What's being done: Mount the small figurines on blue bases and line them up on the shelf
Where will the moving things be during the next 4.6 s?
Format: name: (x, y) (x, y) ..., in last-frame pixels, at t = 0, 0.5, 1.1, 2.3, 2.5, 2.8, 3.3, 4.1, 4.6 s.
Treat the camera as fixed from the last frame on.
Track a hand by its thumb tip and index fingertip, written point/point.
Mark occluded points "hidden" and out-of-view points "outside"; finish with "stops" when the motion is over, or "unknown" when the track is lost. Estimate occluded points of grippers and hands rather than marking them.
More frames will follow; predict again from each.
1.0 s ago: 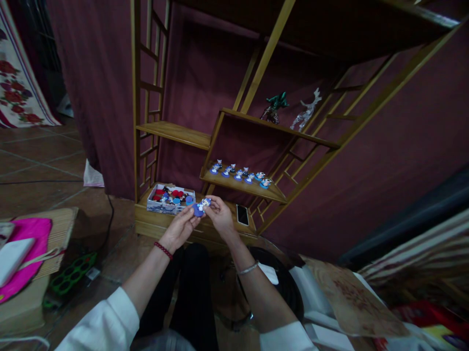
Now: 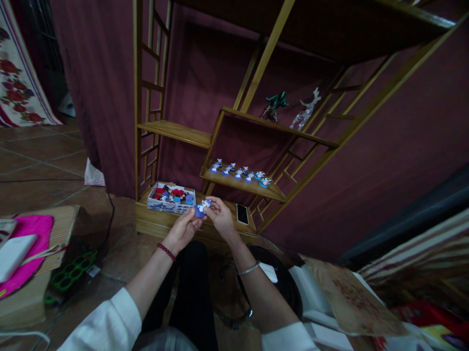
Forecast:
right hand: (204, 209)/(206, 199) (204, 209)/(206, 200) (204, 209)/(205, 200) (203, 210)/(205, 202) (203, 211)/(204, 202) (202, 213)/(201, 204) (203, 214)/(196, 207) (201, 216)/(196, 208) (205, 215)/(201, 207)

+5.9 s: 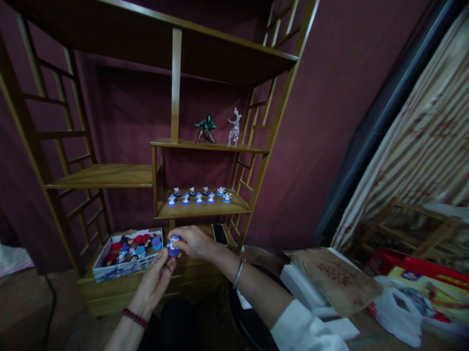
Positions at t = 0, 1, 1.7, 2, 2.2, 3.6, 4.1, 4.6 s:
purple and white figurine with round blue base: (174, 245) (175, 230) (172, 231) (169, 229) (170, 228) (177, 225) (176, 212) (173, 206)
left hand: (171, 250)/(172, 245) (173, 238)/(173, 230) (171, 240)/(172, 232) (169, 239)/(168, 229) (170, 238)/(169, 229) (177, 233)/(177, 224) (176, 219)/(173, 213) (170, 218)/(171, 207)
right hand: (173, 244)/(166, 239) (178, 231)/(170, 222) (174, 232)/(167, 223) (174, 236)/(168, 216) (173, 239)/(169, 216) (176, 236)/(175, 218) (174, 223)/(175, 207) (173, 214)/(173, 200)

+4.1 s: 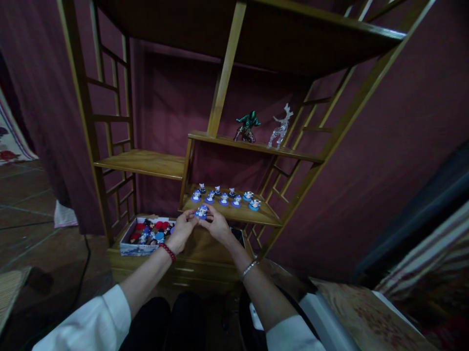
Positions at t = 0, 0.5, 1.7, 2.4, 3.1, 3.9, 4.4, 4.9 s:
purple and white figurine with round blue base: (202, 212) (199, 203) stops
left hand: (201, 218)/(199, 211) (194, 215)/(196, 204) (189, 224)/(198, 208) stops
right hand: (198, 222)/(201, 205) (197, 212)/(199, 197) (199, 211)/(198, 199) (207, 188)/(204, 181) (203, 189)/(200, 187) (202, 187)/(200, 185) (201, 183)/(200, 179) (196, 197)/(193, 192)

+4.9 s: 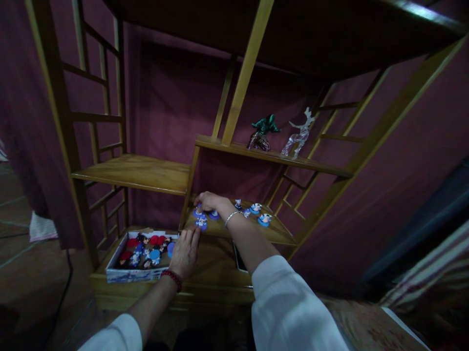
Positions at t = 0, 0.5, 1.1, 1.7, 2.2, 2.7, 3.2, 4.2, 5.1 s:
right hand: (199, 213)/(195, 206) (199, 213)/(195, 208) (198, 210)/(195, 205) (198, 209)/(194, 205) (209, 208)/(205, 198) (215, 217)/(210, 206) (216, 216)/(212, 211) (214, 213)/(210, 209) (216, 197)/(214, 194)

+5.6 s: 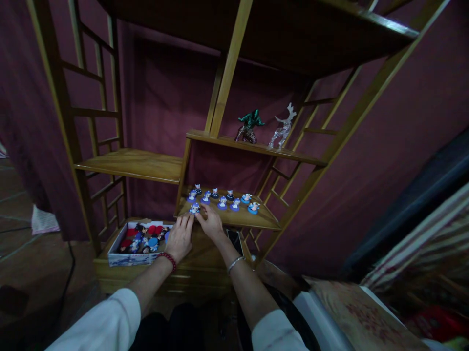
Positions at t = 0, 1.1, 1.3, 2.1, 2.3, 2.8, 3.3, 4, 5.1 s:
left hand: (185, 235)/(194, 215) (182, 239)/(192, 228) (184, 239)/(191, 230) (186, 239)/(189, 235) (185, 239)/(190, 235) (186, 234)/(191, 231) (186, 237)/(190, 233) (187, 238)/(189, 233) (184, 248)/(186, 246)
right hand: (197, 213)/(200, 204) (194, 207)/(195, 204) (194, 207)/(195, 203) (190, 212)/(194, 207) (191, 213)/(194, 207) (192, 213)/(194, 207) (192, 213)/(193, 204) (203, 209)/(202, 202) (205, 223)/(202, 213)

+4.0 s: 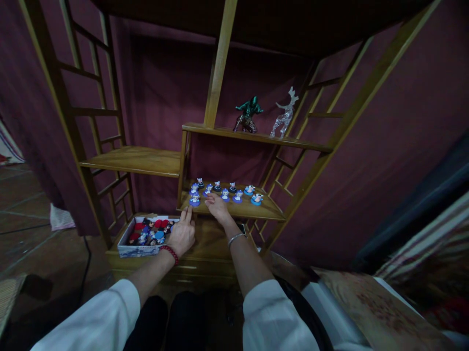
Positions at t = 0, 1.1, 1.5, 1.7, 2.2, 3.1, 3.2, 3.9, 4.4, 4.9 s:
left hand: (189, 229)/(192, 225) (187, 239)/(189, 237) (181, 259)/(187, 243) (174, 276)/(181, 262) (155, 301)/(164, 289) (157, 284)/(166, 270) (160, 283)/(169, 269) (212, 217)/(222, 209) stops
right hand: (206, 202)/(204, 195) (207, 215)/(204, 206) (197, 237)/(192, 228) (187, 257)/(180, 251) (166, 281)/(160, 276) (169, 255)/(163, 247) (172, 244)/(165, 238) (227, 185)/(222, 180) (219, 185)/(217, 180) (219, 187)/(215, 185)

